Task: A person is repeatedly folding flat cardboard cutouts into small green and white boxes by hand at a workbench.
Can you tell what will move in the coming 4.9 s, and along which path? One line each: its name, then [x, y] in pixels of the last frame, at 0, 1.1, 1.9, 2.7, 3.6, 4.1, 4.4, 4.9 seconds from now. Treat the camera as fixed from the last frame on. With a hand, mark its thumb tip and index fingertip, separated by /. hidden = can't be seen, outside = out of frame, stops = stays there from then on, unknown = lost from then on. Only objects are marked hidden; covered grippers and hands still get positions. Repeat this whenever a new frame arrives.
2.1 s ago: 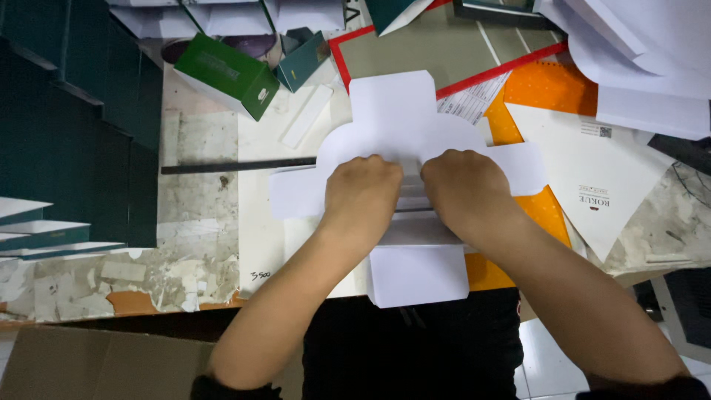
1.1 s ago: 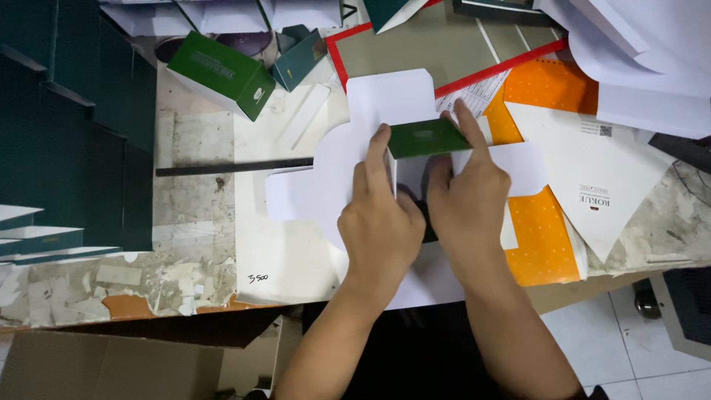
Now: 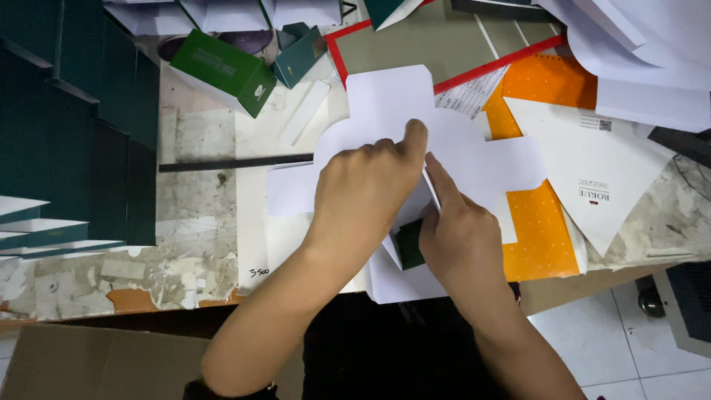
green and white folded cardboard box: [413, 211] [420, 205] [401, 168] [417, 246] [410, 253] [411, 260] stops
left hand: [377, 161]/[406, 136] [378, 222]/[391, 158] [371, 204]/[343, 180] [385, 197]/[399, 206] [367, 210]/[405, 166] [382, 204]/[424, 140] [378, 210]/[423, 140] [375, 215]/[420, 146]
right hand: [440, 212]/[435, 161] [452, 170]/[421, 142] [424, 208]/[455, 158] [436, 213]/[429, 165] [434, 214]/[435, 157] [426, 212]/[431, 153] [429, 222]/[431, 155] [440, 231]/[434, 152]

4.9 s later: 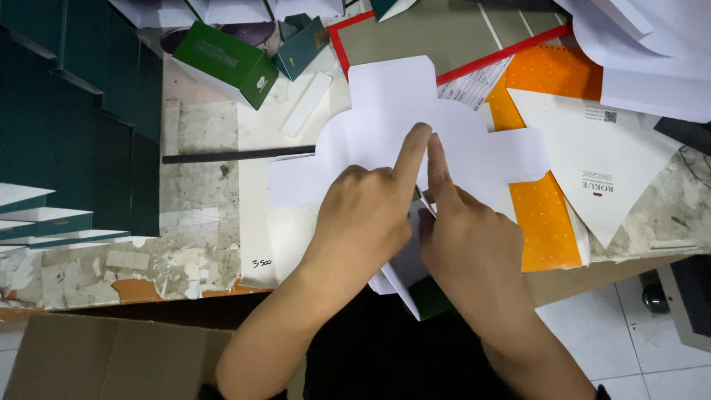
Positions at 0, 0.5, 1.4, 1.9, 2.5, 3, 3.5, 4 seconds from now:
green and white folded cardboard box: [412, 250] [406, 219] [384, 235] [343, 221] hidden hidden hidden hidden
left hand: [377, 206]/[422, 135] [384, 210]/[362, 133] [351, 188]/[393, 158] [287, 222]/[316, 181] [226, 337]/[162, 295] [363, 252]/[382, 244] [374, 230]/[357, 193] [397, 243]/[392, 205]
right hand: [442, 222]/[436, 142] [426, 203]/[432, 133] [396, 198]/[414, 212] [395, 276]/[351, 268] [448, 295]/[428, 234] [440, 280]/[440, 242] [443, 228]/[456, 172] [417, 237]/[426, 193]

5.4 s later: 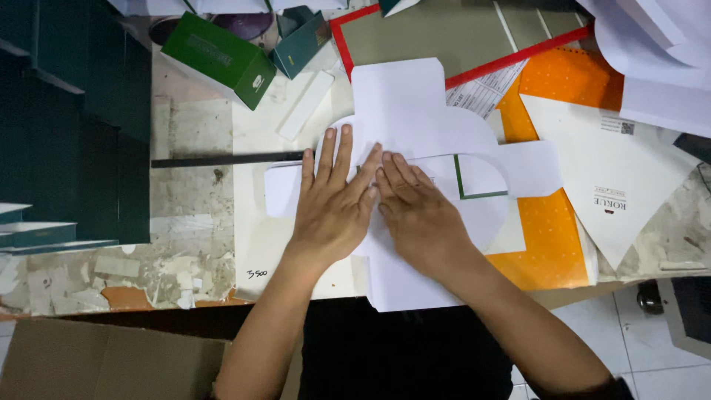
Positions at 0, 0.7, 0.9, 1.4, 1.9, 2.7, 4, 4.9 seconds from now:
white die-cut box blank with green panels: [409, 178] [410, 181] [410, 181] [408, 180] [409, 180] [402, 161] [398, 162] [406, 156]
left hand: [374, 189]/[377, 148] [455, 229]/[414, 164] [410, 215]/[380, 164] [403, 205]/[388, 162] [343, 213]/[342, 157] [384, 238]/[391, 240] [404, 255]/[408, 220] [392, 192]/[400, 150]
right hand: [384, 208]/[381, 178] [454, 186]/[454, 151] [454, 186]/[452, 151] [422, 191]/[418, 169] [407, 192]/[406, 153] [435, 256]/[432, 249] [422, 249]/[426, 208] [437, 184]/[438, 140]

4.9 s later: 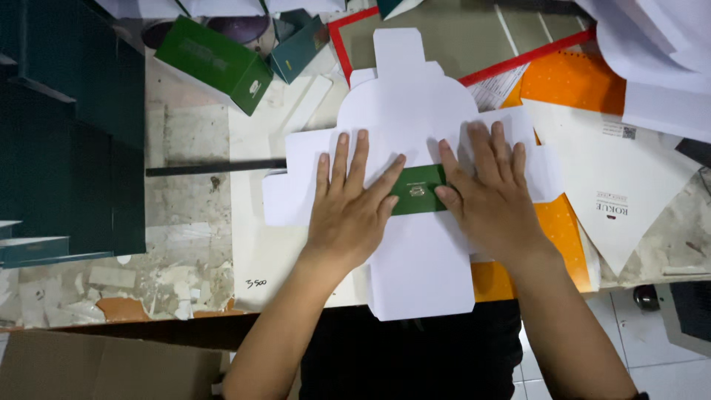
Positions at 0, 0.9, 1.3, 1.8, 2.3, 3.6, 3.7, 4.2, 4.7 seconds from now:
white die-cut box blank with green panels: [409, 163] [412, 164] [412, 162] [417, 170] [397, 187] [409, 176] stops
left hand: [394, 199]/[403, 157] [434, 237]/[395, 169] [417, 227]/[390, 171] [268, 217]/[243, 165] [364, 240]/[370, 238] [390, 247]/[399, 223] [393, 254]/[400, 219] [389, 217]/[408, 193] [386, 188]/[399, 153]
right hand: [440, 191]/[441, 147] [443, 203]/[436, 167] [436, 204]/[433, 168] [434, 209]/[425, 191] [476, 233]/[459, 224] [427, 248]/[431, 214] [427, 246]/[432, 211] [443, 228]/[442, 207] [443, 182]/[457, 129]

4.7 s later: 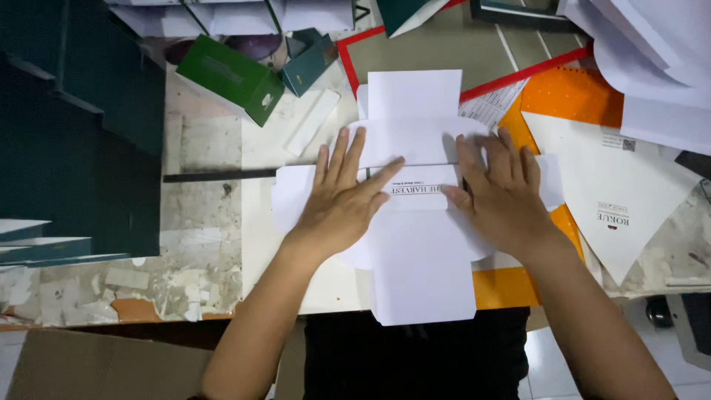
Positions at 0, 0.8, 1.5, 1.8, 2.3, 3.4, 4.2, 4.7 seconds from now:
white die-cut box blank with green panels: [413, 183] [416, 185] [416, 185] [414, 185] [415, 184] [422, 192] [411, 179] [403, 171]
left hand: [389, 195]/[402, 161] [456, 232]/[432, 170] [447, 213]/[430, 167] [425, 191]/[427, 154] [432, 191]/[437, 155] [343, 266]/[339, 246] [395, 253]/[398, 260] [396, 262]/[410, 239]
right hand: [444, 190]/[458, 139] [449, 195]/[446, 160] [440, 200]/[442, 163] [438, 200]/[439, 163] [442, 198]/[442, 170] [539, 175]/[518, 196] [462, 248]/[455, 222] [447, 262]/[443, 255]

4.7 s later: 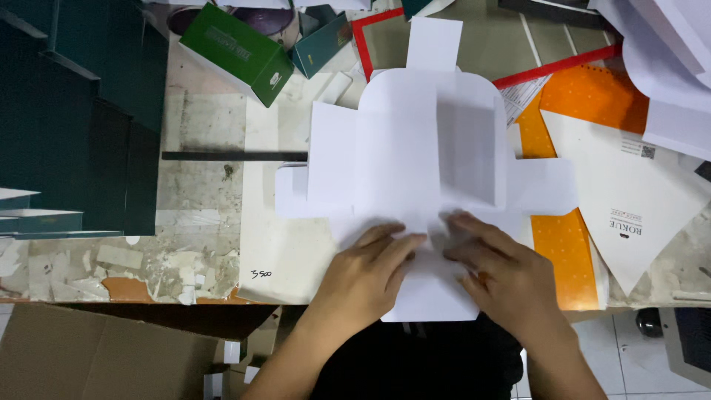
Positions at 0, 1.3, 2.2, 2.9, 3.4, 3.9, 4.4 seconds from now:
left hand: [404, 260]/[420, 238] [410, 245]/[420, 228] [410, 228]/[417, 217] [408, 197]/[425, 144] [407, 185]/[412, 146] [434, 188]/[439, 152] [441, 189]/[447, 156]
right hand: [455, 263]/[451, 256] [444, 248]/[433, 233] [436, 246]/[441, 211] [444, 198]/[447, 160] [419, 202]/[412, 167] [448, 200]/[446, 162] [457, 207]/[462, 176]

